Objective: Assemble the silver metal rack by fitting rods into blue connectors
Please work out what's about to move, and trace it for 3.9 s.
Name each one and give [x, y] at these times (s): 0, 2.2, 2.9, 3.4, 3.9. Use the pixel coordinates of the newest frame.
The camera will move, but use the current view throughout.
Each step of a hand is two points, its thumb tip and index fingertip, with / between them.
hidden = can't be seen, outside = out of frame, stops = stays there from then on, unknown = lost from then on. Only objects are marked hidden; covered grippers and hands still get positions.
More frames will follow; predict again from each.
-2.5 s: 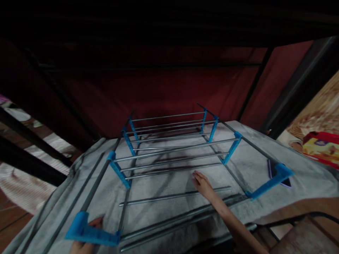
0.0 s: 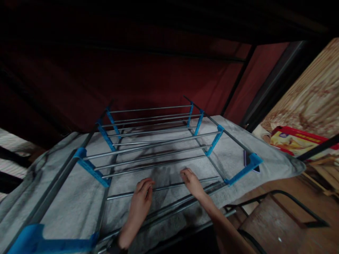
left hand: [151, 186]/[156, 183] [188, 156]/[190, 153] stops
right hand: [185, 175]/[182, 174] [207, 153]/[205, 150] [205, 153]/[203, 151] [205, 152]/[204, 151] [193, 161]/[190, 153]

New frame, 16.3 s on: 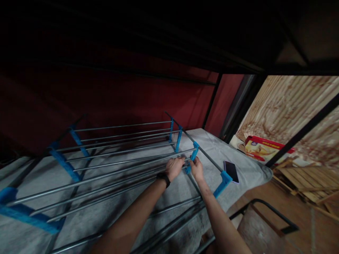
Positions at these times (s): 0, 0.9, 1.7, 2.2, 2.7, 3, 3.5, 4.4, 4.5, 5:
silver metal rack with blue connectors: [132, 159] [133, 157] [131, 158] [131, 158] [132, 158] [132, 160] [133, 159] [140, 165] [141, 164] [137, 165]
silver metal rod: [132, 186] [130, 187] [130, 192] [131, 191] [132, 189] [133, 191] [132, 190] [141, 187] stops
left hand: [183, 163]/[185, 162] [189, 159]/[188, 160] [189, 161]/[188, 162] [188, 159]/[188, 161] [189, 159]/[188, 159] [188, 159]/[188, 160] [188, 160]/[188, 159] [60, 241]/[53, 240] [43, 248]/[27, 250] [58, 226]/[49, 222]
right hand: [190, 161]/[190, 160] [190, 161]/[188, 159] [189, 161]/[187, 159] [189, 161]/[187, 159] [189, 162]/[186, 159] [188, 162]/[186, 159] [189, 163]/[186, 159] [184, 178]/[185, 173] [173, 185]/[171, 178] [152, 186]/[143, 185]

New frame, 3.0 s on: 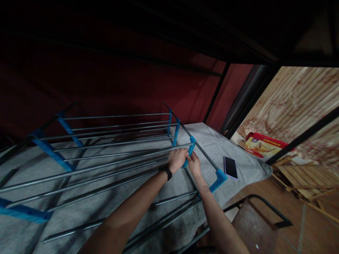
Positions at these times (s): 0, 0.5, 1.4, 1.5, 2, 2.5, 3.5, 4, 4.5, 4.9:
silver metal rack with blue connectors: [130, 152] [131, 151] [137, 157] [139, 156] [135, 157] [137, 156] [138, 155] [139, 156] [137, 156] [135, 157]
silver metal rod: [130, 182] [130, 181] [138, 179] [138, 179] [136, 180] [136, 179] [138, 178] [138, 178] [139, 178] [133, 179]
left hand: [187, 153]/[188, 154] [187, 154]/[188, 153] [56, 228]/[49, 227] [39, 234]/[22, 236] [53, 213]/[44, 210] [44, 211]/[50, 208] [50, 211]/[50, 205] [53, 211]/[53, 208] unknown
right hand: [188, 156]/[186, 153] [188, 157]/[185, 153] [182, 172]/[184, 166] [171, 178]/[169, 171] [150, 178]/[141, 176] [148, 178]/[140, 176] [150, 177]/[142, 175] stops

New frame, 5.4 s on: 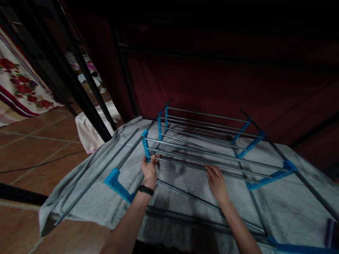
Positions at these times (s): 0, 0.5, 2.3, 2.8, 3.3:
silver metal rack with blue connectors: [201, 150] [201, 150] [192, 148] [201, 150] [202, 149]
right hand: [209, 174]/[204, 167] [250, 195]/[249, 187] [258, 188]/[262, 177] [256, 187]/[260, 180] [228, 193]/[226, 187]

